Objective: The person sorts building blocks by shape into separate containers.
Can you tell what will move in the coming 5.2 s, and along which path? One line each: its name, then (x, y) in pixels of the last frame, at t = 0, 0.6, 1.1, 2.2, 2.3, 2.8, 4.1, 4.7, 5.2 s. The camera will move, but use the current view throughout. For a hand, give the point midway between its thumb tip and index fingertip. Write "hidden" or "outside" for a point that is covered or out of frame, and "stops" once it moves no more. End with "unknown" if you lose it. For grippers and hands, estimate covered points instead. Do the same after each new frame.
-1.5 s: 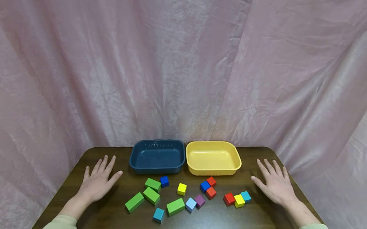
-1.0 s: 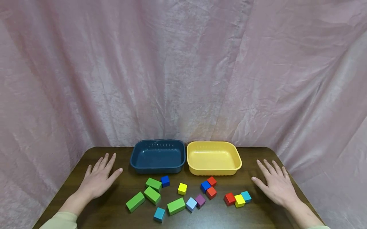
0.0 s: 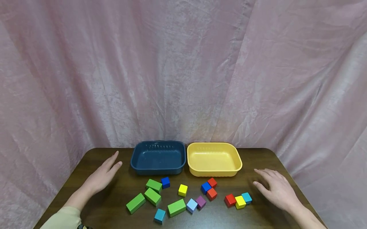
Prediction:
teal cube: (247, 198) (247, 198) (247, 198) (247, 198) (247, 198) (247, 198) (246, 197) (246, 188) (230, 169)
left hand: (119, 156) (123, 152) (126, 151) (133, 149) stops
right hand: (251, 176) (248, 186) (246, 191) (246, 194) (246, 194) (245, 196) (244, 195) (245, 187) (231, 169)

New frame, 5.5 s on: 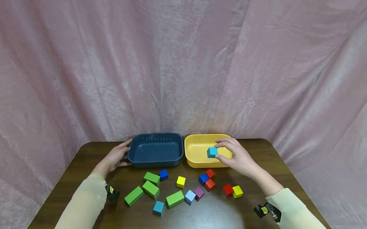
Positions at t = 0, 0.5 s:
teal cube: (212, 153) (194, 142)
right hand: (213, 152) (195, 142)

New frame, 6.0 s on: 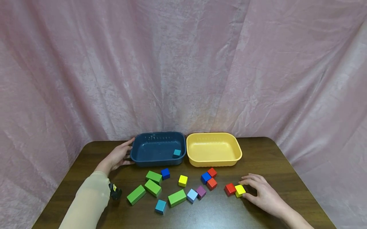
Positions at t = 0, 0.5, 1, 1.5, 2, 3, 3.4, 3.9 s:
yellow cube: (240, 191) (240, 191) (239, 191) (240, 188) (240, 182) (227, 162) (215, 155) (201, 149)
right hand: (238, 189) (238, 189) (236, 189) (237, 188) (238, 182) (225, 164) (214, 156) (200, 149)

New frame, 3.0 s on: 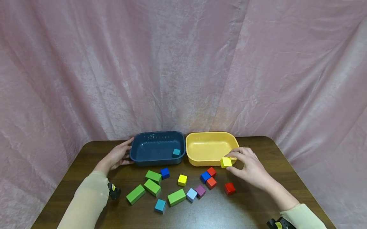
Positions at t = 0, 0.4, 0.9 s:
yellow cube: (226, 162) (214, 155) (200, 148)
right hand: (225, 163) (213, 156) (199, 148)

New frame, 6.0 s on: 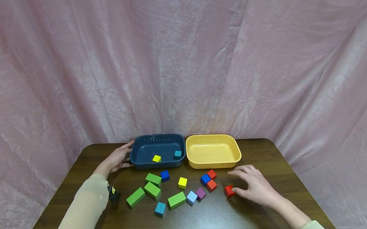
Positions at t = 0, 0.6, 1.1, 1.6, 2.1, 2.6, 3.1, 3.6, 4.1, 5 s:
red cube: (229, 191) (229, 191) (229, 191) (229, 191) (230, 190) (230, 191) (230, 190) (230, 184) (229, 179) (217, 165)
right hand: (228, 181) (227, 187) (227, 190) (228, 189) (228, 188) (228, 189) (229, 188) (228, 184) (227, 179) (216, 164)

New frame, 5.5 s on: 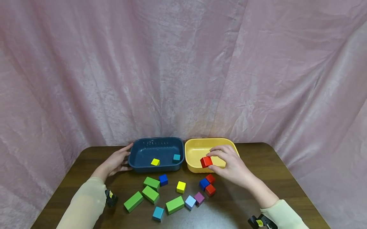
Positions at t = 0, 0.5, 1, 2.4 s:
red cube: (206, 162) (195, 154) (187, 149) (173, 149)
right hand: (206, 162) (195, 154) (186, 149) (172, 148)

